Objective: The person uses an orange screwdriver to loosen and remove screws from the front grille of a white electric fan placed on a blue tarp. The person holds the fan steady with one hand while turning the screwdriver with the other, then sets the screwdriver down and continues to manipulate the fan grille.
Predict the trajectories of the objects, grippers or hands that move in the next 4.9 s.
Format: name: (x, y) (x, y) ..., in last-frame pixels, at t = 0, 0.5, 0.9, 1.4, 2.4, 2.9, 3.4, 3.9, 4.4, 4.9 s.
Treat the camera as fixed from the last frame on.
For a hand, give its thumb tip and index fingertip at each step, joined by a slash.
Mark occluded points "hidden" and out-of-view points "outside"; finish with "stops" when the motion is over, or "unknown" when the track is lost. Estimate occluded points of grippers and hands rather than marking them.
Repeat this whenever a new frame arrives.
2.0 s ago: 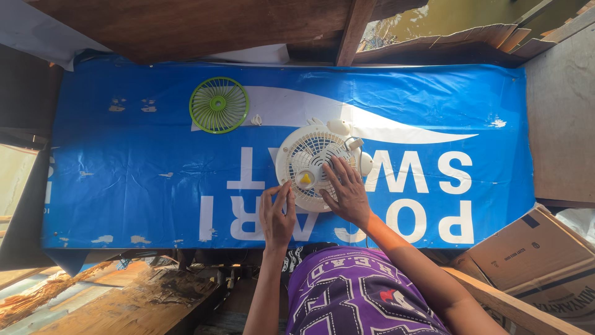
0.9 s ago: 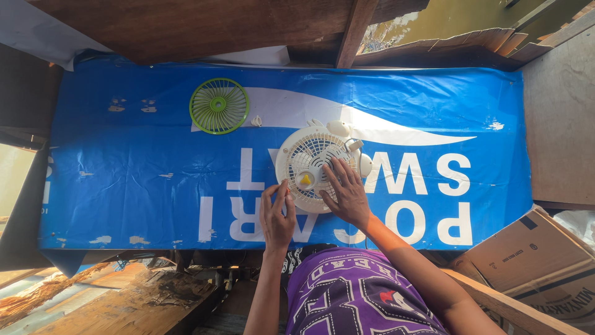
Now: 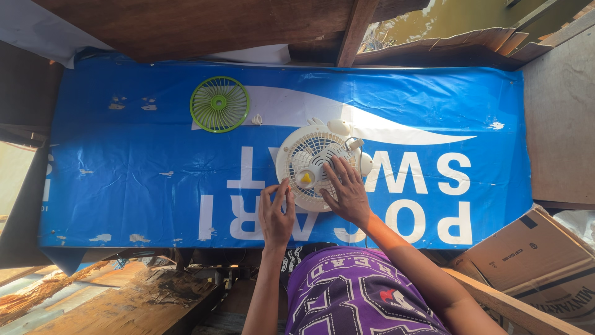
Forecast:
small orange screwdriver: (289, 188) (289, 188) (289, 187) (288, 188) (287, 189) (288, 187) (289, 189) (298, 182) (300, 180) (300, 175)
left hand: (290, 194)/(287, 180) (291, 195)/(288, 182) (291, 194)/(288, 181) (290, 194)/(287, 180) (288, 193)/(285, 180) (288, 193)/(286, 179) (292, 192)/(287, 181) (297, 191)/(298, 176) (301, 186)/(301, 174) (298, 181)/(303, 168)

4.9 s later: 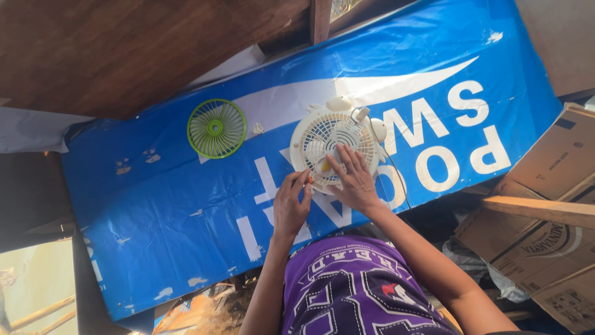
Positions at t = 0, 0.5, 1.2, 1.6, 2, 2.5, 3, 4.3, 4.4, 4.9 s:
small orange screwdriver: (309, 179) (295, 170) (293, 178) stops
left hand: (309, 185)/(308, 170) (295, 176)/(292, 162) (294, 185)/(292, 171) (298, 187)/(295, 175) (299, 188)/(294, 174) (300, 187)/(296, 173) (300, 186)/(297, 173) (298, 186)/(290, 173) stops
right hand: (330, 188)/(327, 154) (316, 181)/(319, 147) stops

